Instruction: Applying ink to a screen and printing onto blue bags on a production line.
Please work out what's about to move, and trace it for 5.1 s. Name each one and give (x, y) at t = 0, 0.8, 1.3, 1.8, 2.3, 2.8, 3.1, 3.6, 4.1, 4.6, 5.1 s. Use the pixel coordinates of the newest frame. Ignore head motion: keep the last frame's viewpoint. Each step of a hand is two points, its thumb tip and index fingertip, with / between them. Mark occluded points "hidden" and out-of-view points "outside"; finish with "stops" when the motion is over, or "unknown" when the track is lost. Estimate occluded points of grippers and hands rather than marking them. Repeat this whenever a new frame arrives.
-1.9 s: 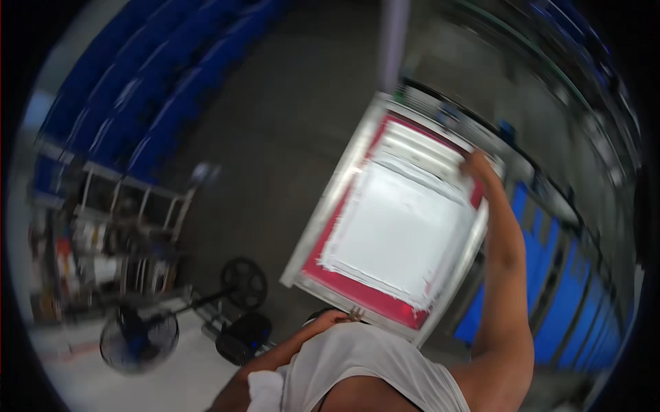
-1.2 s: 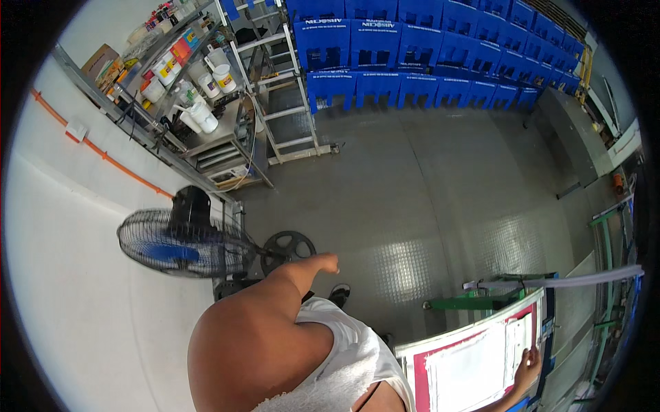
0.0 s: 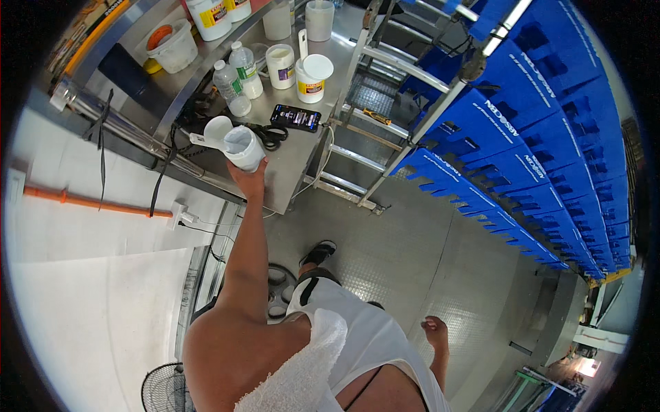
white ink jar with yellow label: (243, 148) (518, 319) outside outside outside outside outside outside outside outside outside
white-handled ink spatula: (208, 142) outside outside outside outside outside outside outside outside outside outside
left hand: (268, 158)/(231, 152) (457, 280)/(488, 256) (426, 405)/outside outside outside outside outside outside outside outside outside
right hand: (423, 324)/(427, 318) (493, 336)/(514, 322) outside outside outside outside outside outside outside outside outside

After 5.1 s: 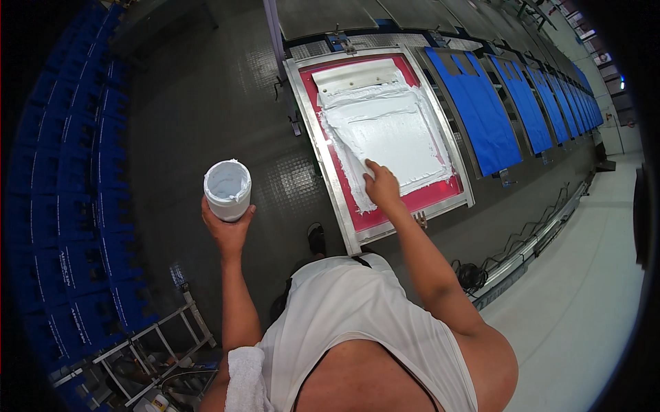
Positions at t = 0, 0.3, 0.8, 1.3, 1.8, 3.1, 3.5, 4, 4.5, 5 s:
metal squeegee with green blade: (357, 78) (357, 78) (357, 78) (357, 78) (357, 78) (357, 78) (357, 78) (341, 84) (355, 87) (379, 115)
white ink jar with yellow label: (228, 190) (227, 209) (255, 234) (162, 365) outside hidden hidden hidden hidden hidden
white-handled ink spatula: (351, 154) (385, 154) (283, 219) (139, 359) hidden hidden hidden hidden hidden hidden
left hand: (251, 209)/(206, 195) (244, 226)/(202, 215) (260, 247)/(220, 239) (164, 351)/(166, 370) (184, 368)/(184, 366) (305, 265)/(297, 267) (375, 262)/(369, 260) (413, 243)/(414, 243) (412, 242)/(414, 245) (417, 230)/(419, 237)
right hand: (366, 174)/(368, 161) (415, 179)/(412, 162) (315, 216)/(291, 209) (227, 261)/(226, 247) (298, 240)/(303, 227) (454, 258)/(457, 253) (417, 91)/(419, 91) (374, 66)/(379, 63) (395, 73)/(385, 65) (399, 116)/(384, 112)

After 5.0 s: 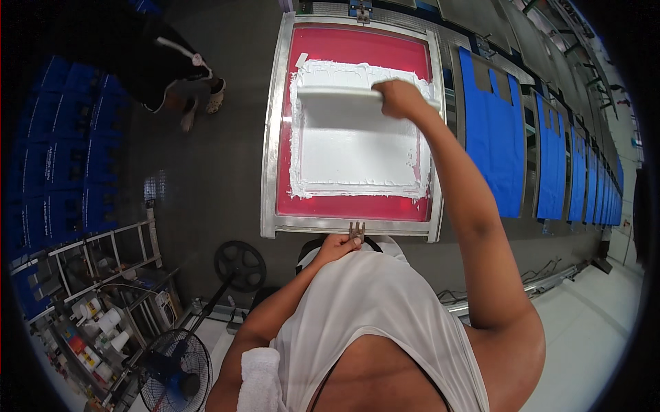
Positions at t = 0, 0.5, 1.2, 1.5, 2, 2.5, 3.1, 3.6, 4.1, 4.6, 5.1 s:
metal squeegee with green blade: (363, 98) (369, 179) (374, 132) (364, 101) (358, 111) (359, 206) (358, 112) (359, 204) (361, 137) (363, 94) (357, 173)
left hand: (359, 239)/(360, 247) (363, 237)/(364, 244) (357, 245)/(359, 248) (345, 248)/(338, 248) (311, 126)/(315, 106) (315, 212)/(316, 202) (309, 114)/(313, 107) (315, 204)/(322, 193) (313, 145)/(318, 129) (320, 97)/(323, 90) (313, 172)/(319, 163)
right hand: (390, 107)/(375, 96) (404, 173)/(386, 162) (393, 115)/(375, 114) (388, 111)/(375, 99) (408, 119)/(400, 109) (408, 215)/(403, 205) (400, 124)/(395, 115) (406, 209)/(397, 192) (411, 154)/(400, 138) (405, 107)/(399, 98) (403, 179)/(396, 167)

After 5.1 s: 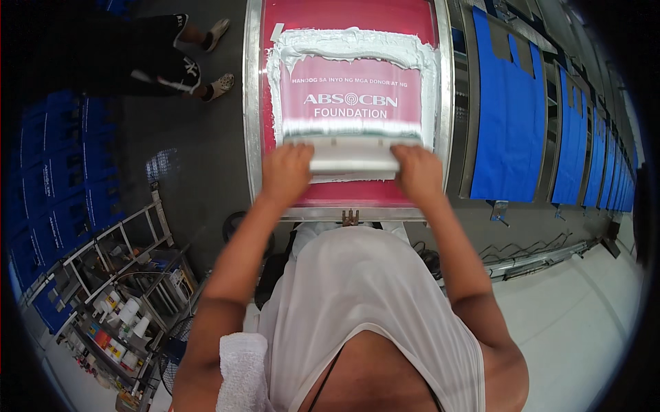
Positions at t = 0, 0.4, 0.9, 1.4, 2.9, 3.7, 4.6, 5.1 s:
aluminium printing screen with pink mesh: (349, 103) (349, 103) (345, 100) (347, 106) (400, 117) (475, 123) stops
metal squeegee with green blade: (352, 154) (340, 38) (338, 26) (345, 96) (413, 159) (492, 145) (476, 151) (494, 125)
left hand: (302, 158)/(307, 148) (292, 51)/(287, 31) (354, 227)/(354, 234) (357, 223)/(353, 239) (272, 191)/(270, 177) (399, 147)/(389, 137) (409, 151)/(390, 134) (458, 121)/(459, 115)
right hand: (404, 161)/(396, 147) (406, 43)/(390, 27) (388, 34)/(371, 15) (389, 106)/(369, 86) (478, 167)/(481, 148) (533, 166)/(534, 152) (522, 168)/(525, 153) (523, 140)/(518, 128)

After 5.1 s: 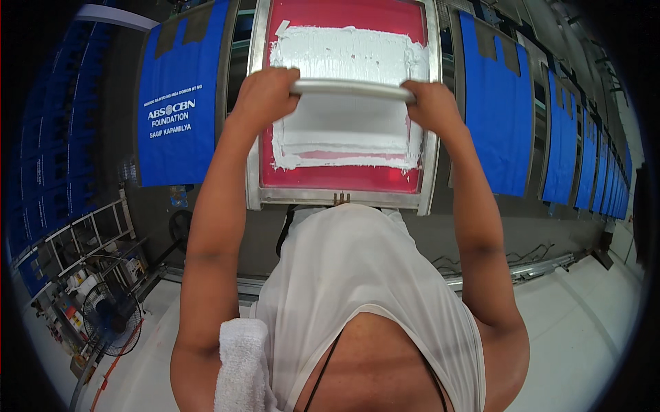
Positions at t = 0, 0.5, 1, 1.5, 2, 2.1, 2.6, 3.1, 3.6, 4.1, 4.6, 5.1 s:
aluminium printing screen with pink mesh: (348, 95) (348, 95) (348, 95) (348, 95) (348, 95) (348, 95) (348, 95) (348, 95) (340, 99) (342, 88) (337, 86) (450, 107)
metal squeegee with green blade: (352, 91) (348, 160) (347, 168) (347, 162) (344, 56) (346, 109) (351, 54) (345, 27) (345, 55) (343, 152) (333, 119) (453, 142)
left hand: (290, 95)/(290, 88) (295, 169)/(298, 154) (297, 172)/(304, 159) (292, 162)/(300, 148) (305, 67)/(299, 55) (296, 121)/(299, 103) (310, 61)/(305, 53) (335, 208)/(329, 214) (349, 210)/(346, 228) (340, 199)/(333, 213) (236, 135)/(226, 132) (352, 140)/(343, 125)
right hand: (414, 105)/(404, 92) (410, 166)/(400, 152) (396, 178)/(389, 159) (400, 164)/(392, 151) (398, 74)/(390, 61) (404, 125)/(394, 109) (402, 69)/(394, 59) (398, 34)/(386, 21) (386, 61)/(369, 45) (393, 162)/(390, 144) (393, 125)/(396, 116) (501, 165)/(503, 152)

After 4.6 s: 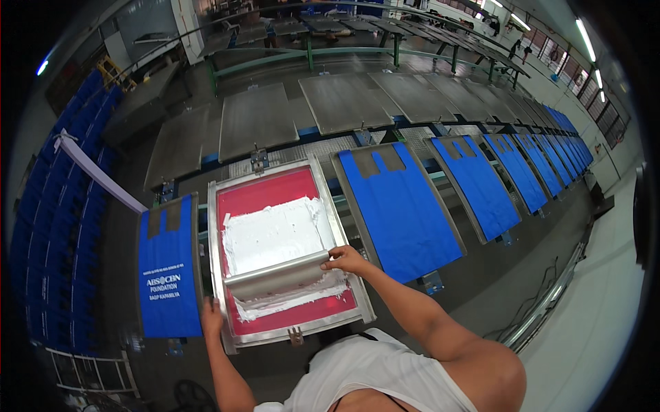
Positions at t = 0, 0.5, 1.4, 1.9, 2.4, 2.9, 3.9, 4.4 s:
aluminium printing screen with pink mesh: (284, 252) (366, 232) (406, 226) (411, 228) (412, 218) stops
metal squeegee with green blade: (283, 276) (375, 257) (411, 236) (416, 244) (415, 216) (431, 261) (428, 258) (395, 194)
left hand: (219, 298)/(212, 297) (297, 287)/(291, 279) (348, 264)/(335, 262) (362, 266)/(345, 261) (386, 227)/(382, 220) (403, 280)/(401, 270) (397, 270)/(397, 262) (376, 205)/(369, 200)
right hand: (326, 267)/(328, 260) (424, 248)/(423, 238) (451, 224)/(447, 218) (455, 232)/(451, 223) (447, 212)/(440, 207) (462, 249)/(457, 245) (458, 249)/(449, 243) (426, 193)/(417, 188)

